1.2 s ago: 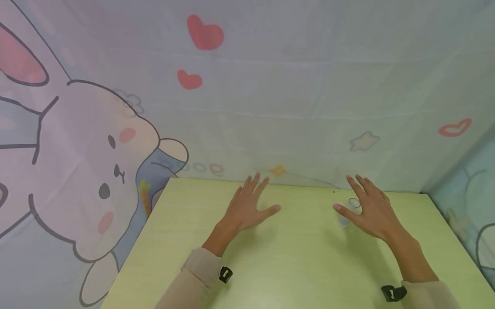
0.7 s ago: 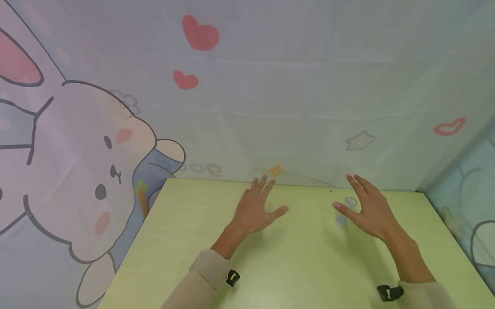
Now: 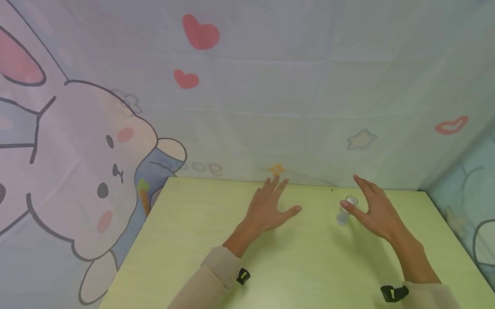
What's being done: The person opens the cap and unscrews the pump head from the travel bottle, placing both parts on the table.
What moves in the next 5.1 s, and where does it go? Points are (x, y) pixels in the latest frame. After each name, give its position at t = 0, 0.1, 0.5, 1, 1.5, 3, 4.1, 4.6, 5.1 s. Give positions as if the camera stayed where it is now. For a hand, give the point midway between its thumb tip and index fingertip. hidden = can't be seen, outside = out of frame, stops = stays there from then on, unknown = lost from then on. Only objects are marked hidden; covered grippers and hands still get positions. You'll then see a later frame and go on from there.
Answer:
small travel bottle with white pump head: (345, 214) (345, 214) (345, 214) (345, 214) (345, 214) (343, 210) (342, 208) (337, 207) (334, 205)
clear plastic cap: (351, 203) (351, 203) (351, 203) (351, 203) (351, 203) (348, 201) (347, 200) (342, 199) (338, 198)
left hand: (289, 190) (291, 191) (300, 191) (310, 201) (316, 204) (337, 206) (336, 205) (331, 204) (327, 203)
right hand: (341, 188) (341, 188) (342, 190) (347, 193) (346, 192) (341, 199) (339, 198) (334, 198) (330, 198)

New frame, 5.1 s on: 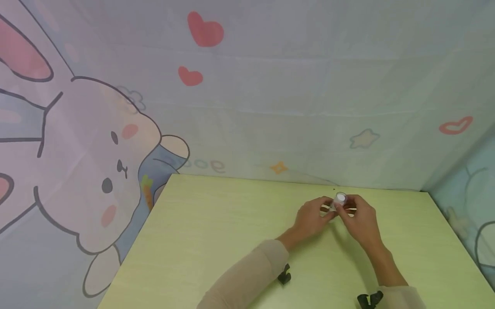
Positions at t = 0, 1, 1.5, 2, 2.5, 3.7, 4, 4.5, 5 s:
small travel bottle with white pump head: (336, 206) (329, 203) (324, 204) (314, 204) (306, 204) (293, 208) stops
clear plastic cap: (340, 199) (333, 196) (328, 196) (318, 197) (309, 196) (295, 200) stops
left hand: (330, 203) (324, 200) (320, 201) (311, 200) (303, 201) (291, 203) stops
right hand: (332, 198) (326, 195) (321, 196) (311, 196) (302, 196) (290, 200) stops

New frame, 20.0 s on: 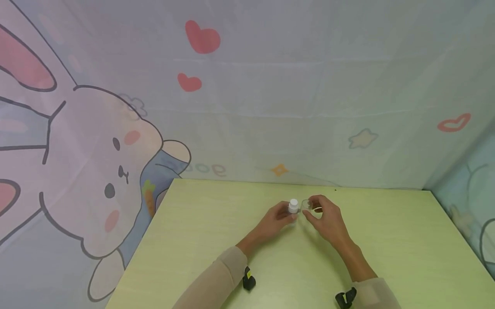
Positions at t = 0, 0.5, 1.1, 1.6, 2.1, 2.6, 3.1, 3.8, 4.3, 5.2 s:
clear plastic cap: (306, 205) (305, 207) (304, 209) (304, 210) (304, 212) (303, 214) (303, 215) stops
right hand: (301, 204) (300, 205) (299, 207) (299, 209) (298, 211) (298, 212) stops

